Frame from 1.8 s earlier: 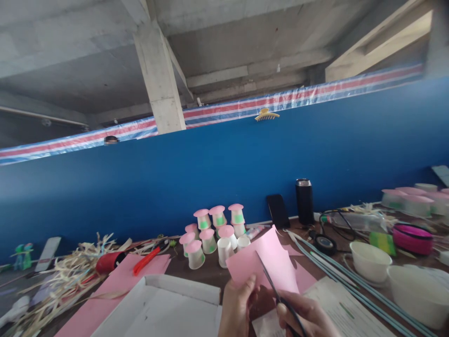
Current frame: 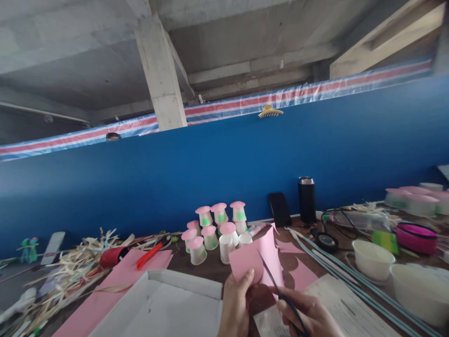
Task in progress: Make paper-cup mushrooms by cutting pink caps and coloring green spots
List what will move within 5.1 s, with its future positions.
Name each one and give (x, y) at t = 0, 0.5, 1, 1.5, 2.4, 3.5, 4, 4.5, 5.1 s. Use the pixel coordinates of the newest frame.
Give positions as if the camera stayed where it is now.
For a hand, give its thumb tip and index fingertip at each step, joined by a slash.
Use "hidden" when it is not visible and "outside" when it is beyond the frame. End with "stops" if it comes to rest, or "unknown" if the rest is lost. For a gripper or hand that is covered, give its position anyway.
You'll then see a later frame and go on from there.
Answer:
black-handled scissors: (280, 294) (280, 295) (281, 293) (281, 294) (281, 294) (284, 284) (280, 285) (277, 290) (279, 290)
pink paper sheet with cut-out holes: (274, 263) (274, 263) (276, 264) (276, 264) (279, 266) (284, 262) (281, 262) (277, 264) (279, 265)
left hand: (251, 268)/(255, 266) (248, 265)/(253, 260) (254, 269)/(258, 269) (253, 268)/(257, 267) (250, 264)/(253, 267) (262, 274)/(264, 280) (261, 272)/(266, 283) (255, 269)/(260, 283) (256, 270)/(260, 284)
right hand: (278, 297)/(267, 291) (278, 300)/(267, 291) (279, 299)/(268, 287) (280, 300)/(268, 290) (279, 298)/(269, 289) (281, 291)/(271, 279) (278, 291)/(268, 279) (275, 298)/(266, 286) (278, 297)/(268, 285)

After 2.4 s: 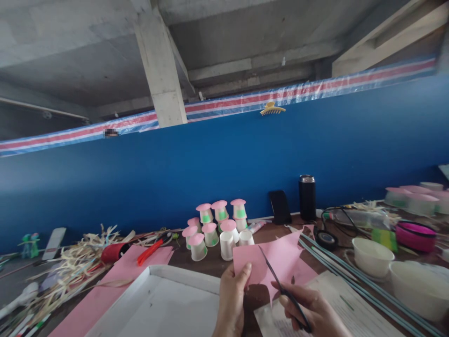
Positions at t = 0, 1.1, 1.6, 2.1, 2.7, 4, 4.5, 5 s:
black-handled scissors: (281, 289) (284, 280) (281, 281) (277, 286) (279, 286) (280, 288) (279, 289) (278, 292)
left hand: (251, 261)/(254, 264) (263, 270)/(264, 276) (262, 268)/(267, 278) (256, 265)/(260, 278) (257, 266)/(261, 280) (251, 263)/(256, 289) (248, 262)/(250, 284) unknown
right hand: (280, 294)/(269, 285) (282, 286)/(272, 275) (279, 287)/(269, 275) (275, 293)/(266, 282) (279, 293)/(268, 280) (276, 293)/(268, 282) (275, 294)/(267, 283) (274, 299)/(265, 285)

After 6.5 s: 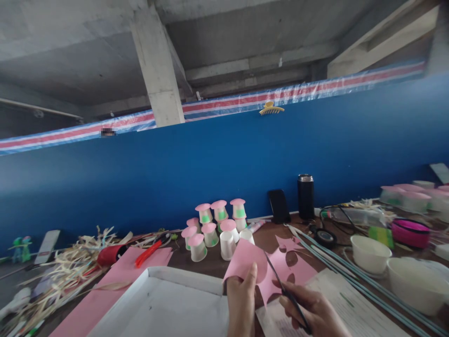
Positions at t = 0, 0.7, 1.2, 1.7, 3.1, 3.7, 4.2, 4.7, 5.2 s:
black-handled scissors: (283, 290) (283, 291) (285, 283) (283, 289) (283, 290) (283, 289) (287, 281) (288, 282) (297, 274)
small pink paper piece: (247, 261) (246, 260) (245, 259) (245, 260) (243, 260) (243, 260) (244, 260) (250, 255) (262, 266)
left hand: (256, 261)/(254, 290) (253, 259)/(250, 288) (254, 259)/(257, 272) (252, 262)/(252, 275) (252, 267)/(252, 271) (254, 267)/(253, 273) (255, 266)/(253, 270) (255, 266)/(254, 267) (269, 276)/(270, 274)
right hand: (279, 295)/(270, 282) (279, 294)/(270, 283) (283, 289)/(273, 279) (282, 293)/(270, 284) (280, 295)/(271, 286) (279, 296)/(271, 286) (285, 285)/(275, 276) (282, 284)/(276, 280) (289, 278)/(286, 264)

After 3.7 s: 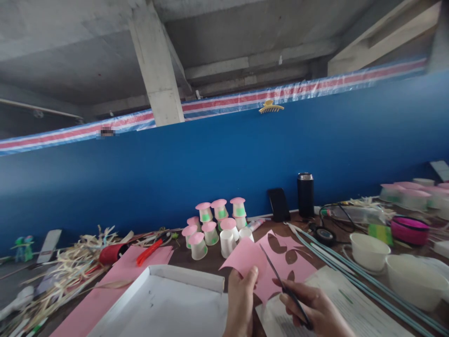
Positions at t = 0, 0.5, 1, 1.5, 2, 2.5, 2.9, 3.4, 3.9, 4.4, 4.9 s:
black-handled scissors: (283, 286) (286, 278) (288, 280) (296, 271) (296, 273) (288, 282) (286, 281) (285, 283) (280, 293) stops
small pink paper piece: (243, 258) (244, 258) (250, 253) (262, 264) (274, 275) (255, 265) (246, 262) (245, 262) (243, 261) stops
left hand: (253, 265)/(253, 271) (254, 264)/(253, 268) (254, 264)/(254, 265) (269, 274)/(269, 272) (284, 282)/(280, 277) (261, 266)/(262, 265) (251, 263)/(247, 263) (250, 262)/(245, 260) unknown
right hand: (279, 293)/(270, 284) (284, 282)/(275, 274) (281, 281)/(276, 278) (288, 276)/(285, 262) (288, 285)/(287, 275) (279, 286)/(279, 281) (279, 286)/(277, 282) (277, 288)/(276, 286) (273, 290)/(278, 306) (272, 293)/(273, 301) (271, 296)/(273, 302)

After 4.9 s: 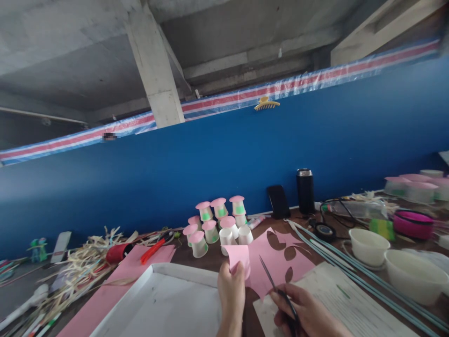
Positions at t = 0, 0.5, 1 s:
left hand: (238, 262)/(239, 264) (241, 257)/(242, 258) (247, 258)/(248, 257)
right hand: (268, 291)/(270, 297) (269, 288)/(267, 289) (270, 288)/(266, 285)

